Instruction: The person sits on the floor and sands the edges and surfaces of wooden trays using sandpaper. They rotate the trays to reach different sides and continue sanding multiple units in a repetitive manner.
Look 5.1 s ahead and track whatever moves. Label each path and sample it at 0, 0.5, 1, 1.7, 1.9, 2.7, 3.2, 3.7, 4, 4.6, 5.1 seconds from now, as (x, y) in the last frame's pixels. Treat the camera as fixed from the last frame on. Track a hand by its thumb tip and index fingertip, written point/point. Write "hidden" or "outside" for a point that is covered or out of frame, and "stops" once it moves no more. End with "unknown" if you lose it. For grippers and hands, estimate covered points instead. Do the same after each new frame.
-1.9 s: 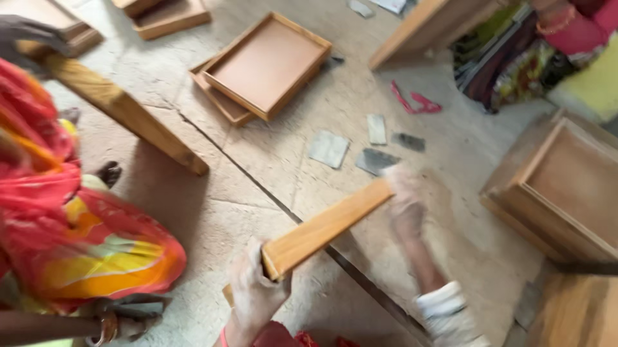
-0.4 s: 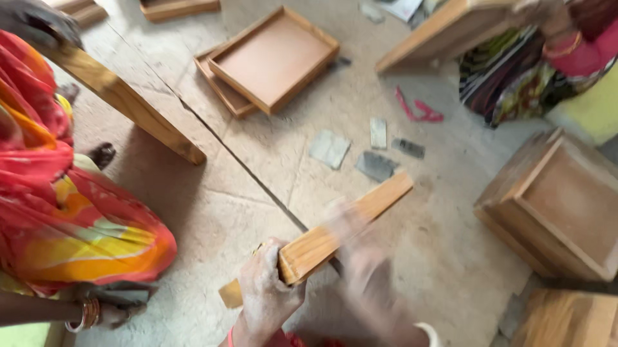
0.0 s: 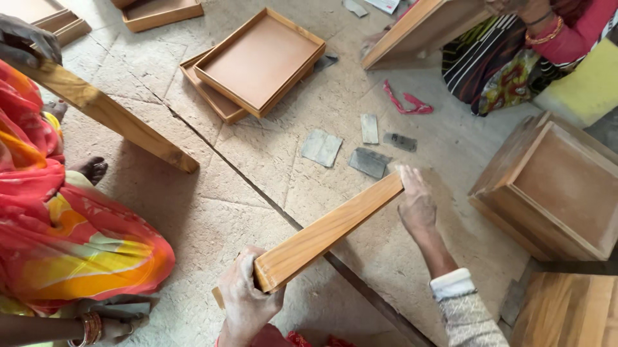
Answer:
wooden tray: (326, 234) (310, 229) (305, 241) (302, 233) (311, 232) (318, 228) (274, 249) (247, 264) (246, 267) (245, 259) (250, 256)
grey sandpaper piece: (400, 171) (372, 175) (309, 229) (376, 174) (367, 179) (257, 265) (361, 202) (338, 193) (332, 190) (342, 208) (353, 211)
left hand: (283, 269)/(269, 260) (270, 269)/(254, 261) (274, 275)/(257, 269) (263, 272)/(250, 265) (273, 267)/(258, 260) (263, 269)/(253, 260) (221, 299)/(187, 260) (302, 232)/(298, 215) (303, 230)/(302, 216) (302, 229)/(303, 214) (307, 229)/(306, 214)
right hand: (413, 189)/(398, 160) (378, 186)/(370, 175) (318, 245)/(316, 232) (386, 191)/(375, 168) (375, 188)/(364, 171) (276, 298)/(274, 258) (370, 228)/(358, 188) (358, 224)/(338, 184) (355, 226)/(337, 188) (365, 228)/(344, 187) (364, 236)/(351, 204)

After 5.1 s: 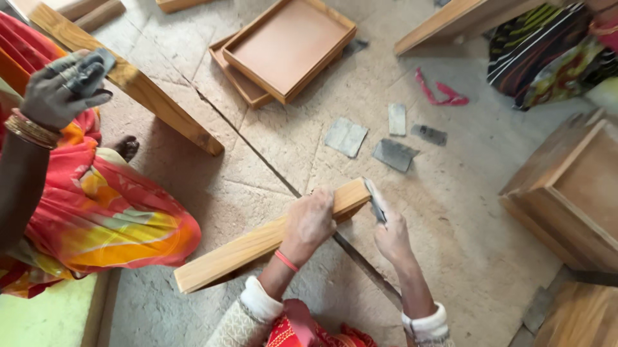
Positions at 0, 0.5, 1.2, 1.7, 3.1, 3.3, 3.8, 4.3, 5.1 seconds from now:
wooden tray: (270, 239) (323, 210) (307, 208) (306, 213) (295, 216) (293, 212) (301, 219) (306, 223) (310, 221)
grey sandpaper piece: (375, 202) (350, 183) (338, 170) (309, 198) (306, 200) (362, 153) (382, 149) (380, 158) (382, 152)
left hand: (327, 217)/(328, 202) (337, 209)/(326, 179) (313, 214)/(298, 196) (321, 213)/(304, 189) (306, 222)/(291, 204) (297, 220)/(283, 203) (297, 230)/(284, 216) (307, 232)/(295, 213) (310, 232)/(298, 215)
right hand: (385, 228)/(373, 195) (372, 224)/(358, 179) (357, 193)/(344, 169) (339, 228)/(331, 199) (342, 231)/(327, 206) (379, 177)/(363, 143) (392, 172)/(382, 139) (392, 185)/(374, 154) (396, 178)/(382, 145)

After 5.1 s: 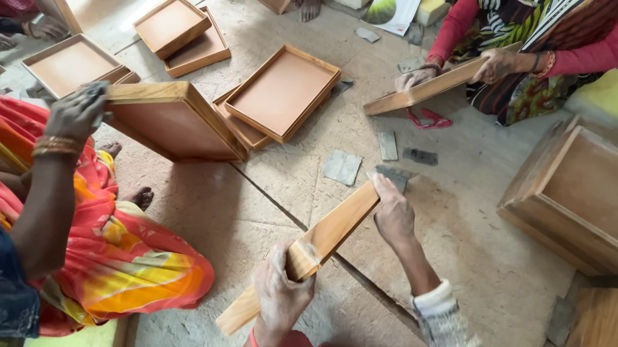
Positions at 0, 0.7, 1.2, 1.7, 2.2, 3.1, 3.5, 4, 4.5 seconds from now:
wooden tray: (311, 249) (300, 252) (300, 246) (310, 240) (313, 233) (312, 229) (296, 249) (298, 242) (290, 242)
grey sandpaper piece: (374, 178) (304, 227) (297, 228) (313, 206) (312, 200) (315, 201) (325, 195) (336, 188) (358, 172)
left hand: (313, 260)/(300, 244) (310, 252)/(296, 236) (318, 243)/(303, 228) (323, 238)/(306, 218) (331, 229)/(310, 209) (331, 223)/(290, 182) (301, 255)/(284, 235) (306, 250)/(290, 234) (291, 254)/(274, 238)
right hand: (391, 201)/(373, 172) (335, 275)/(318, 238) (342, 271)/(320, 237) (346, 242)/(322, 201) (340, 232)/(320, 196) (345, 230)/(323, 187) (381, 216)/(368, 191) (363, 220)/(337, 190) (373, 194)/(354, 166)

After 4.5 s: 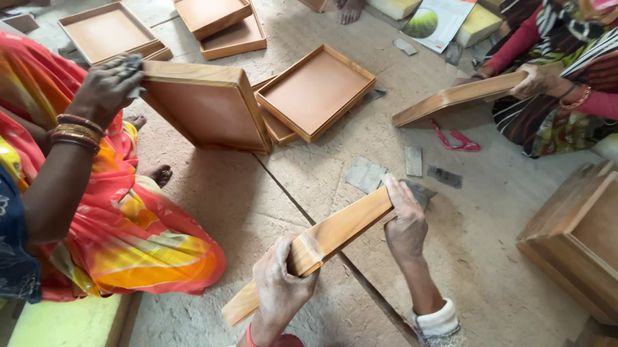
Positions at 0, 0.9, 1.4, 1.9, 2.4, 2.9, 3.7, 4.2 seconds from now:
wooden tray: (319, 245) (397, 211) (361, 207) (334, 205) (332, 200) (334, 195) (329, 199) (328, 197)
grey sandpaper piece: (389, 183) (479, 185) (419, 181) (417, 168) (420, 177) (422, 188) (418, 180) (419, 190)
left hand: (317, 257)/(304, 238) (338, 232)/(328, 208) (369, 239)/(364, 174) (373, 201)/(375, 189) (374, 195)/(373, 183) (368, 192)/(371, 182) (367, 196)/(370, 186) (361, 196)/(365, 186)
right hand: (401, 208)/(386, 177) (480, 222)/(484, 180) (416, 221)/(421, 184) (422, 212)/(417, 172) (428, 224)/(423, 174) (427, 231)/(427, 183) (426, 219)/(423, 173) (422, 234)/(426, 187)

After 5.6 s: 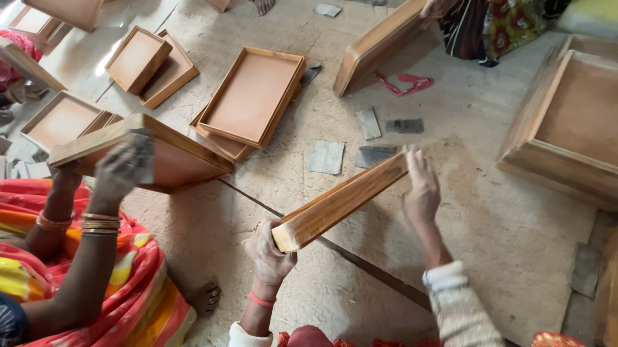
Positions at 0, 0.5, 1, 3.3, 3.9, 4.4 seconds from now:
wooden tray: (340, 200) (336, 201) (347, 189) (349, 188) (336, 189) (337, 191)
grey sandpaper piece: (408, 154) (363, 172) (300, 218) (318, 202) (348, 177) (329, 183)
left hand: (295, 234)/(283, 223) (299, 231)/(284, 226) (311, 226)/(293, 218) (315, 226)/(301, 218) (331, 201)/(315, 189) (343, 195)/(326, 180)
right hand: (418, 177)/(406, 147) (368, 186)/(366, 169) (342, 228)/(332, 205) (359, 230)/(341, 205) (355, 220)/(360, 182) (326, 219)/(335, 179)

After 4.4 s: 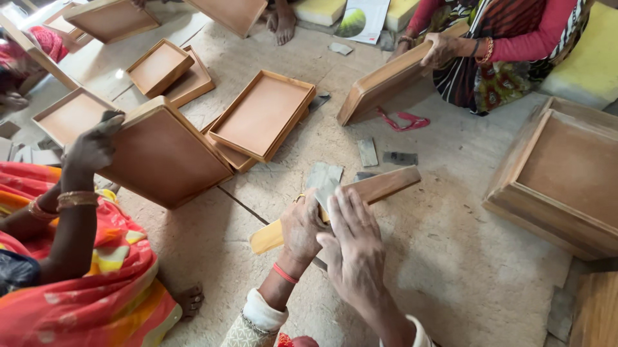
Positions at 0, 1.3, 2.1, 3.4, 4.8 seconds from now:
wooden tray: (333, 207) (349, 225) (338, 209) (329, 206) (328, 221)
grey sandpaper piece: (328, 196) (360, 183) (340, 175) (331, 179) (341, 202)
left hand: (338, 212)/(324, 196) (355, 233)/(348, 218) (350, 210)/(333, 200) (337, 210)/(316, 200) (305, 245)/(293, 234)
right hand: (323, 228)/(334, 193) (346, 195)/(350, 199) (348, 210)/(349, 179) (352, 227)/(338, 190) (352, 226)/(340, 210)

